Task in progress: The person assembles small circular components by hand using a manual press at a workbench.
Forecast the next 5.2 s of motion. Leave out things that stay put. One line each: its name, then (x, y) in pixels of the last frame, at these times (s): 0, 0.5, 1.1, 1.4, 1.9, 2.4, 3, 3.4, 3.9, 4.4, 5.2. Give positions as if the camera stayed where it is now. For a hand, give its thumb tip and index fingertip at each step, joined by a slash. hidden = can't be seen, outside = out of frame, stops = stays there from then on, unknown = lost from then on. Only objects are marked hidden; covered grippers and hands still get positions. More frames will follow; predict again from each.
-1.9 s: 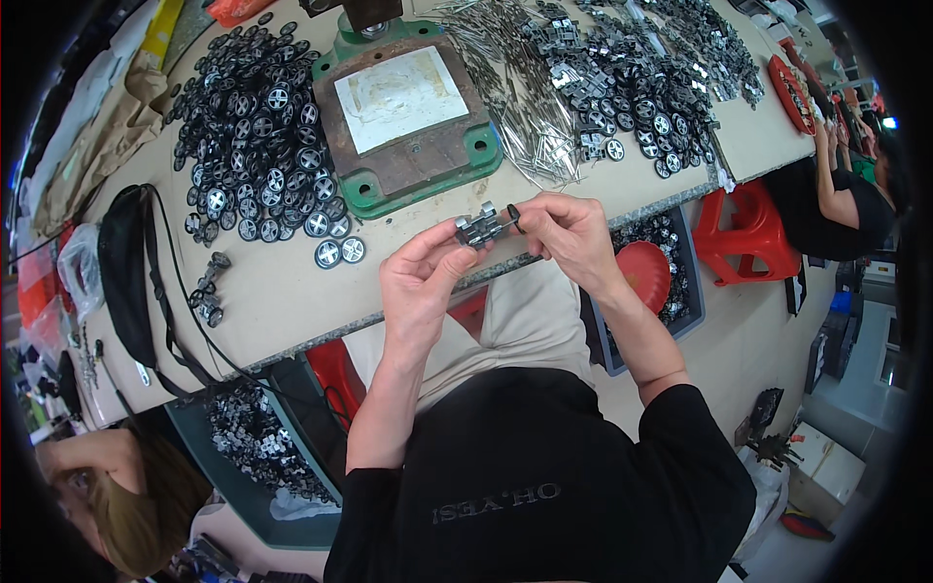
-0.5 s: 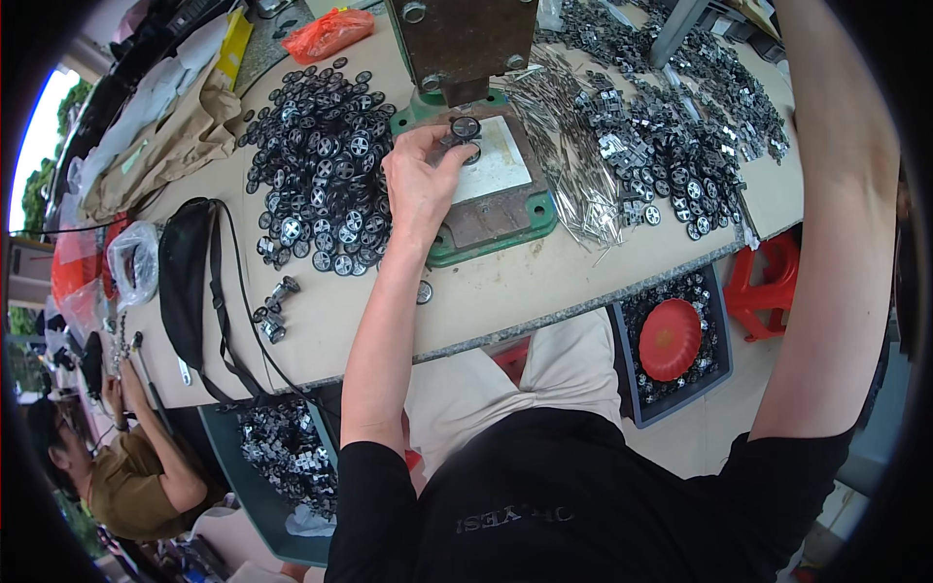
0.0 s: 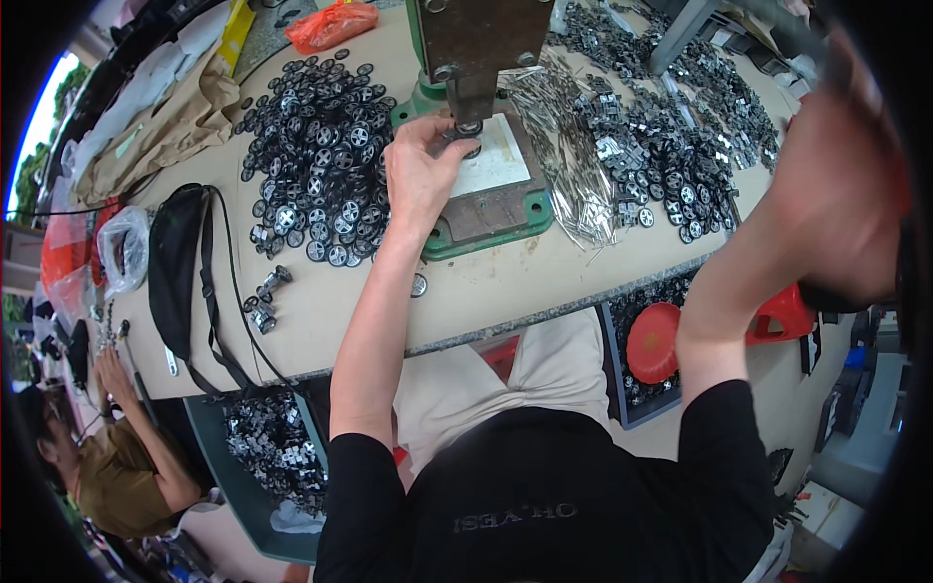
grey toy chassis with black wheels: (466, 138) (292, 282) (286, 296) stops
black toy wheel with silver hub: hidden (393, 281) (383, 284) (369, 274) (485, 290) (507, 292) (509, 285) (515, 283) (522, 278) (513, 279) (515, 290)
thin metal axle pin: hidden hidden hidden (563, 218) (519, 278) (518, 283) (529, 274) (531, 272) (544, 268) (540, 267) (544, 278)
grey toy chassis block: hidden hidden hidden hidden hidden hidden (632, 206) (627, 206) (601, 229) (579, 246) (582, 259)
left hand: (464, 148)/(448, 132) (298, 279)/(278, 257) (390, 293)/(384, 262) (378, 282)/(373, 253) (480, 297)/(487, 265) (504, 303)/(507, 269) (502, 286)/(514, 259) (509, 285)/(517, 258) (519, 283)/(523, 255) (515, 287)/(513, 257) (517, 292)/(514, 264)

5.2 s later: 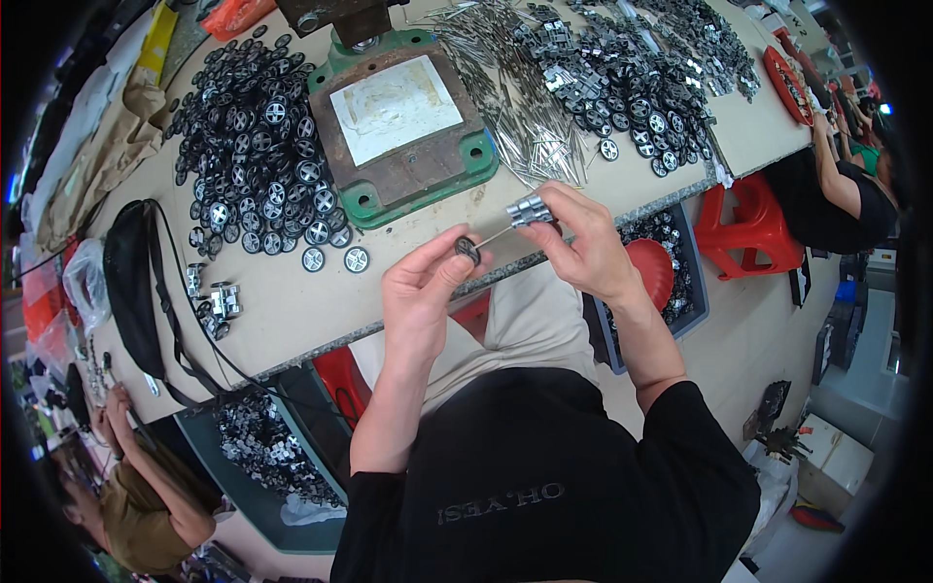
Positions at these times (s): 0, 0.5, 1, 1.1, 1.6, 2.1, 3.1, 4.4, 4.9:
black toy wheel with silver hub: (466, 251) (465, 251) (473, 256) (475, 255) (476, 254) (484, 260) (465, 251) (472, 247) (476, 250)
thin metal axle pin: (494, 236) (495, 240) (497, 242) (495, 244) (499, 245) (507, 250) (487, 238) (496, 238) (505, 239)
grey toy chassis block: (531, 213) (530, 218) (531, 210) (527, 211) (531, 219) (537, 223) (491, 235) (500, 236) (505, 242)
black toy wheel with silver hub: (608, 149) (608, 149) (608, 149) (608, 149) (608, 149) (608, 149) (608, 149) (616, 152) (534, 227)
left hand: (463, 256)/(459, 223) (461, 260)/(469, 234) (477, 266)/(470, 234) (476, 265)/(465, 232) (479, 264)/(473, 232) (482, 270)/(476, 238) (461, 259)/(464, 226) (467, 252)/(476, 228) (473, 257)/(479, 228)
right hand: (525, 227)/(530, 212) (521, 234)/(533, 224) (519, 228)/(527, 230) (515, 230)/(519, 232) (518, 241)/(526, 235) (523, 252)/(534, 242) (589, 185)/(589, 173) (615, 165)/(611, 139) (542, 239)/(517, 211)

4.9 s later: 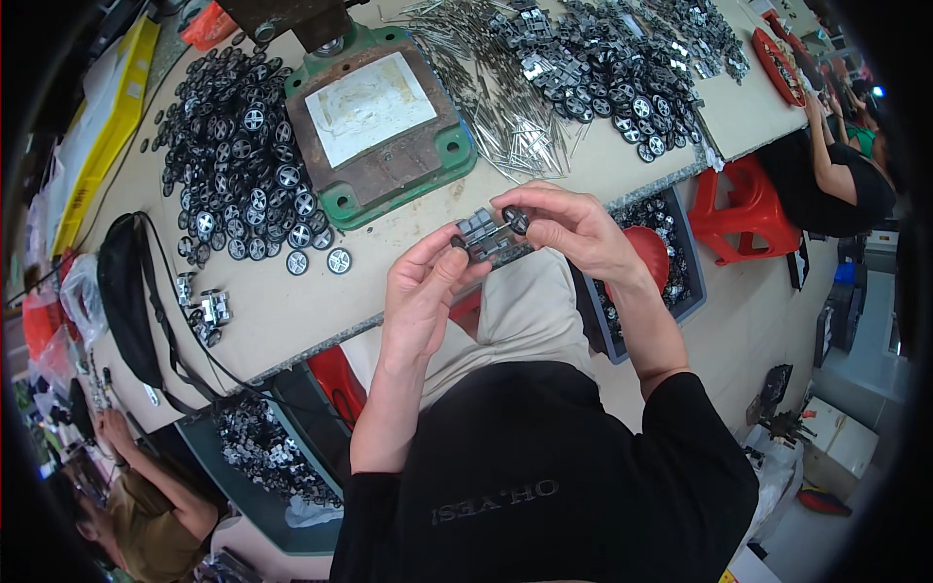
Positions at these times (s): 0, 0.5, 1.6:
black toy wheel with silver hub: (459, 245) (463, 246) (362, 96)
grey toy chassis block: (485, 236) (488, 235) (352, 86)
black toy wheel with silver hub: (515, 220) (515, 221) (349, 70)
left hand: (455, 253)/(462, 223) (463, 254)/(462, 222) (354, 92)/(343, 79)
right hand: (525, 231)/(498, 204) (522, 231)/(500, 204) (529, 130)/(525, 113)

